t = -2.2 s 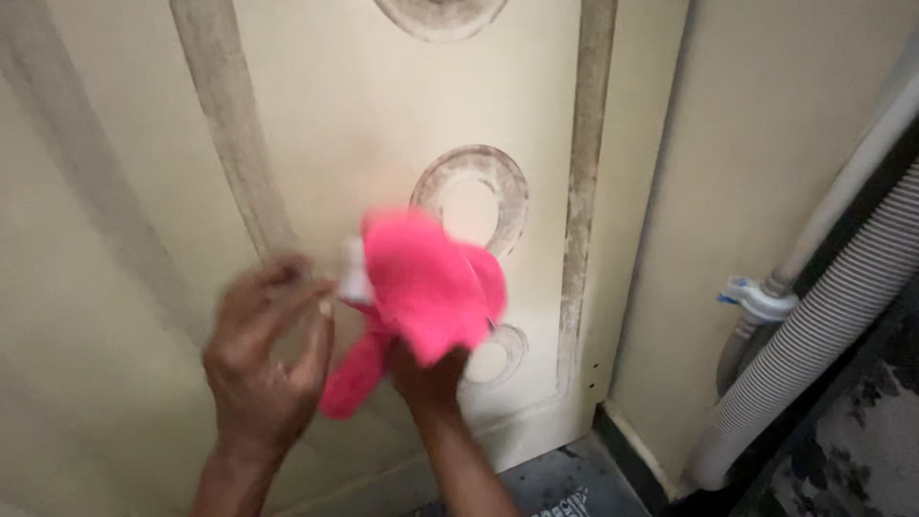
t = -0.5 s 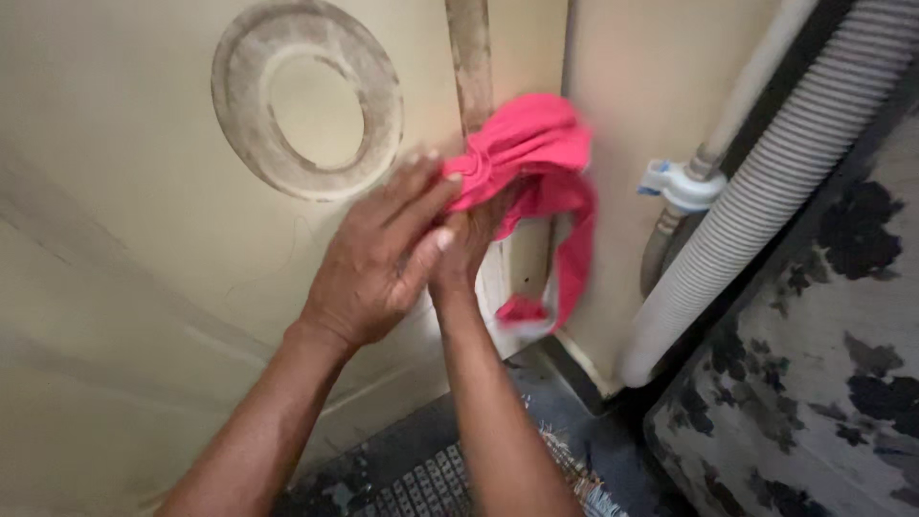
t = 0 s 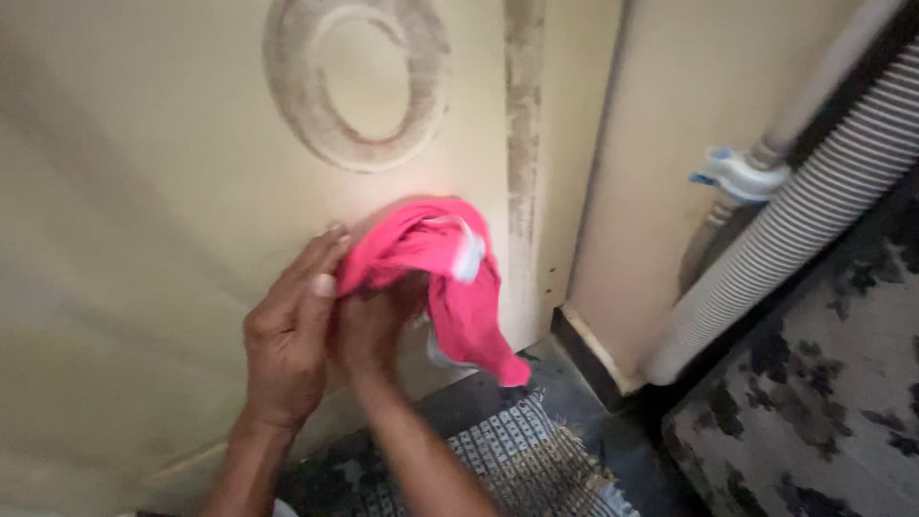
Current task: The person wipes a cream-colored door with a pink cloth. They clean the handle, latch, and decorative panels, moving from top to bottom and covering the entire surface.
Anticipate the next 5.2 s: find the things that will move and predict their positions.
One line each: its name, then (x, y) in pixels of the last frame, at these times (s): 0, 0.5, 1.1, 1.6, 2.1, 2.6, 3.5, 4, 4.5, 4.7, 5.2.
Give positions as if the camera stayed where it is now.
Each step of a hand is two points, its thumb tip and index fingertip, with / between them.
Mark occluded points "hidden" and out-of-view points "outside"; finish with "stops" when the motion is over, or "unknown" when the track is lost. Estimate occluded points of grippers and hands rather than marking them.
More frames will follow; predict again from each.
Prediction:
pink cloth: (438, 261) (412, 301) (433, 334) (331, 378) (307, 366) (241, 318) (130, 318) (143, 353) (73, 325) (40, 449) (133, 483)
left hand: (330, 277)/(347, 244) (282, 305)/(288, 267) (224, 317)/(251, 299) (223, 321)/(218, 295) (190, 365)/(219, 383) (140, 380)/(197, 365) (57, 336)/(66, 331) (84, 376)/(54, 363) (11, 487)/(48, 454) (42, 494)/(82, 454) outside/(129, 495)
right hand: (392, 263)/(407, 242) (379, 299)/(398, 280) (368, 292)/(379, 273) (248, 335)/(204, 336) (228, 358)/(234, 351) (150, 365)/(157, 309) (297, 295)/(288, 299) (208, 377)/(212, 340) (83, 407)/(37, 394) (69, 469)/outside outside/(71, 516)

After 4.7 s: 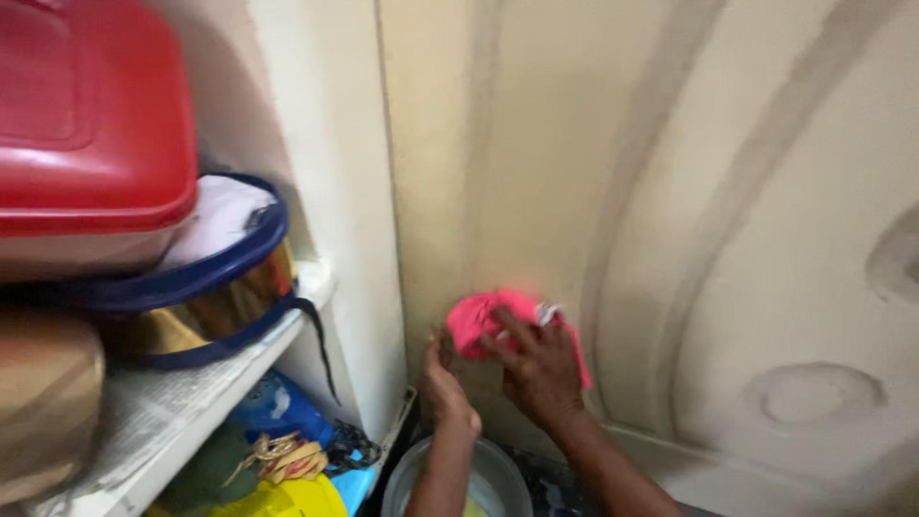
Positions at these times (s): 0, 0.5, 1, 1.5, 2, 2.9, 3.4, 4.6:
pink cloth: (503, 319) (459, 368) (474, 371) (504, 382) (538, 371) (602, 428) (535, 397) (526, 436)
left hand: (431, 338)/(445, 328) (395, 377)/(415, 369) (405, 382)/(425, 377) (424, 373)/(447, 374) (449, 352)/(469, 343) (502, 380)/(525, 392) (458, 353)/(472, 369) (482, 385)/(495, 385)
right hand: (503, 341)/(478, 323) (433, 385)/(422, 361) (441, 385)/(432, 371) (477, 416)/(463, 397) (517, 390)/(508, 369) (586, 431)/(589, 404) (562, 417)/(567, 402) (597, 439)/(584, 436)

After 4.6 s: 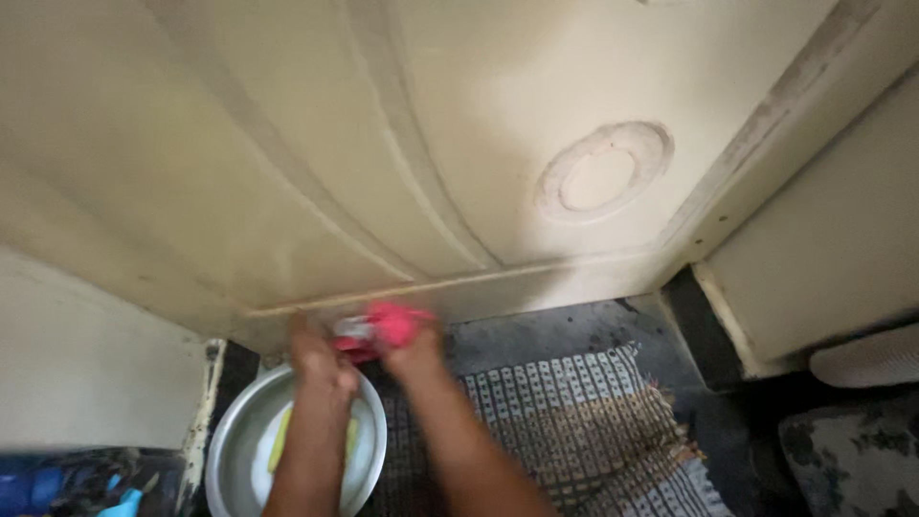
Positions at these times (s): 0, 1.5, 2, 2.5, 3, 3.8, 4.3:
pink cloth: (382, 327) (292, 329) (323, 326) (294, 333) (186, 283) (269, 314) (336, 280)
left hand: (293, 307)/(321, 293) (231, 319)/(260, 304) (256, 302)/(284, 286) (210, 319)/(230, 288) (154, 286)/(161, 266) (229, 297)/(242, 310) (305, 263)/(292, 257)
right hand: (455, 296)/(442, 298) (316, 302)/(294, 288) (348, 308)/(331, 295) (326, 310)/(308, 303) (210, 294)/(191, 286) (265, 278)/(243, 282) (353, 256)/(325, 248)

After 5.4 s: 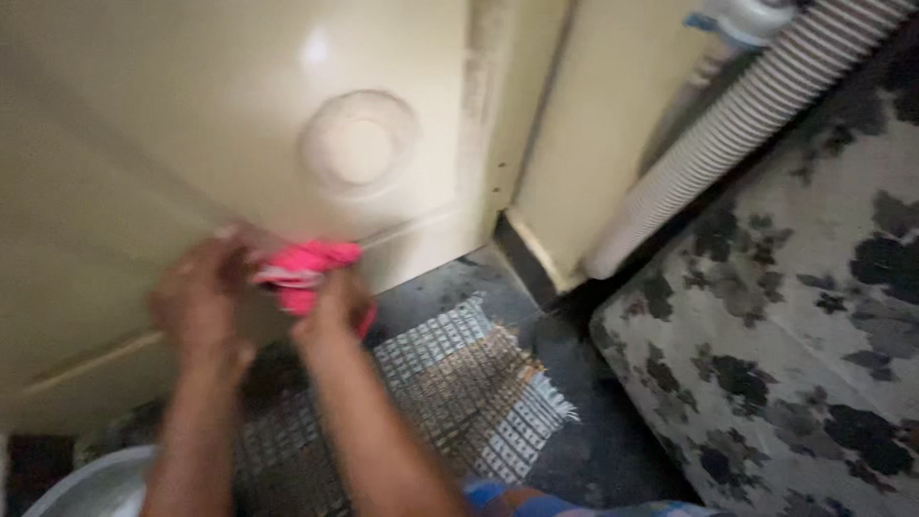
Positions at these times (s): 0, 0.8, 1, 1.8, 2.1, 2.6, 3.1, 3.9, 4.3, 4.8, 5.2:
pink cloth: (309, 273) (298, 243) (377, 278) (476, 175) (487, 180) (394, 196) (296, 183) (200, 19) outside outside outside
left hand: (219, 235)/(229, 231) (218, 178)/(218, 162) (353, 221)/(353, 200) (482, 147)/(486, 98) (465, 116)/(471, 52) (248, 123)/(262, 88) (59, 156)/(69, 105) outside outside outside outside
right hand: (309, 235)/(309, 239) (308, 231)/(342, 223) (397, 247)/(398, 238) (492, 153)/(490, 137) (503, 161)/(511, 160) (379, 183)/(406, 172) (285, 170)/(306, 151) outside outside outside outside

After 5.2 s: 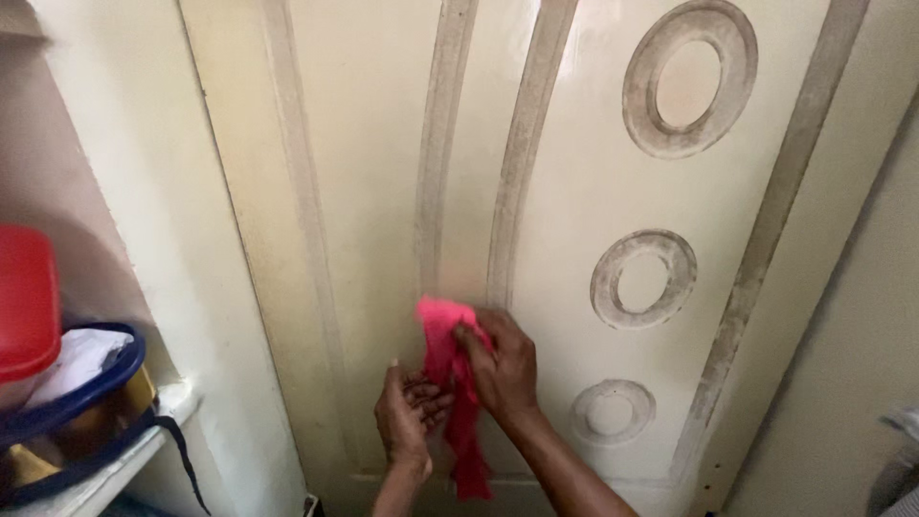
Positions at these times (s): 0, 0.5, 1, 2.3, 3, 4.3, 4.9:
pink cloth: (452, 366) (431, 327) (376, 334) (391, 328) (426, 353) (377, 326) (403, 319)
left hand: (407, 361)/(435, 375) (387, 315)/(418, 323) (359, 313)/(344, 298) (362, 285)/(373, 274) (412, 296)/(414, 288) (348, 285)/(352, 280) (402, 313)/(387, 303)
right hand: (470, 335)/(467, 318) (460, 292)/(441, 301) (399, 331)/(408, 311) (575, 264)/(499, 244) (437, 324)/(425, 308) (380, 308)/(395, 276) (443, 294)/(418, 289)

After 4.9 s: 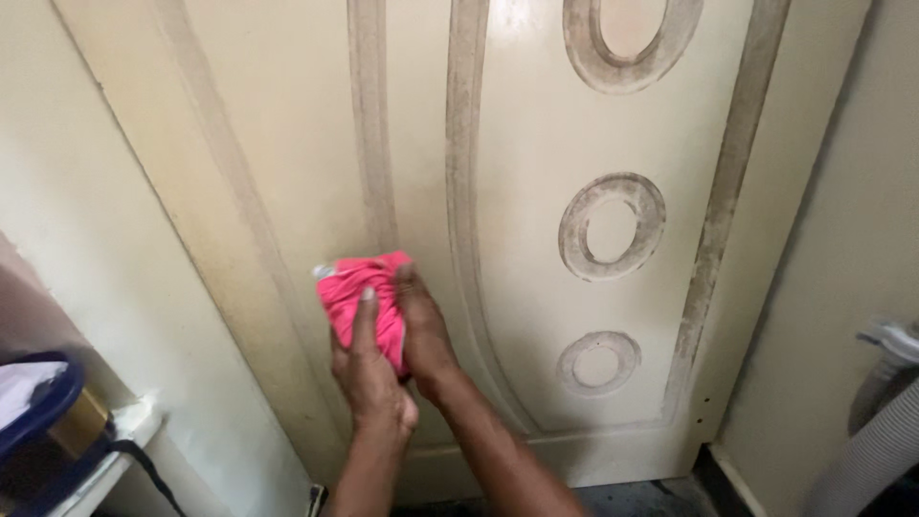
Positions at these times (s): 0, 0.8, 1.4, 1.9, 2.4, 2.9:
pink cloth: (366, 304) (320, 221) (275, 126) (301, 194) (288, 207) (341, 284)
left hand: (363, 299)/(349, 290) (342, 227)/(311, 194) (295, 185)/(279, 161) (326, 229)/(310, 194) (296, 222)/(281, 187) (354, 302)/(355, 267)
right hand: (402, 273)/(380, 271) (389, 274)/(371, 277) (380, 273)/(362, 279) (348, 298)/(351, 268) (411, 250)/(404, 233) (411, 270)/(390, 264)

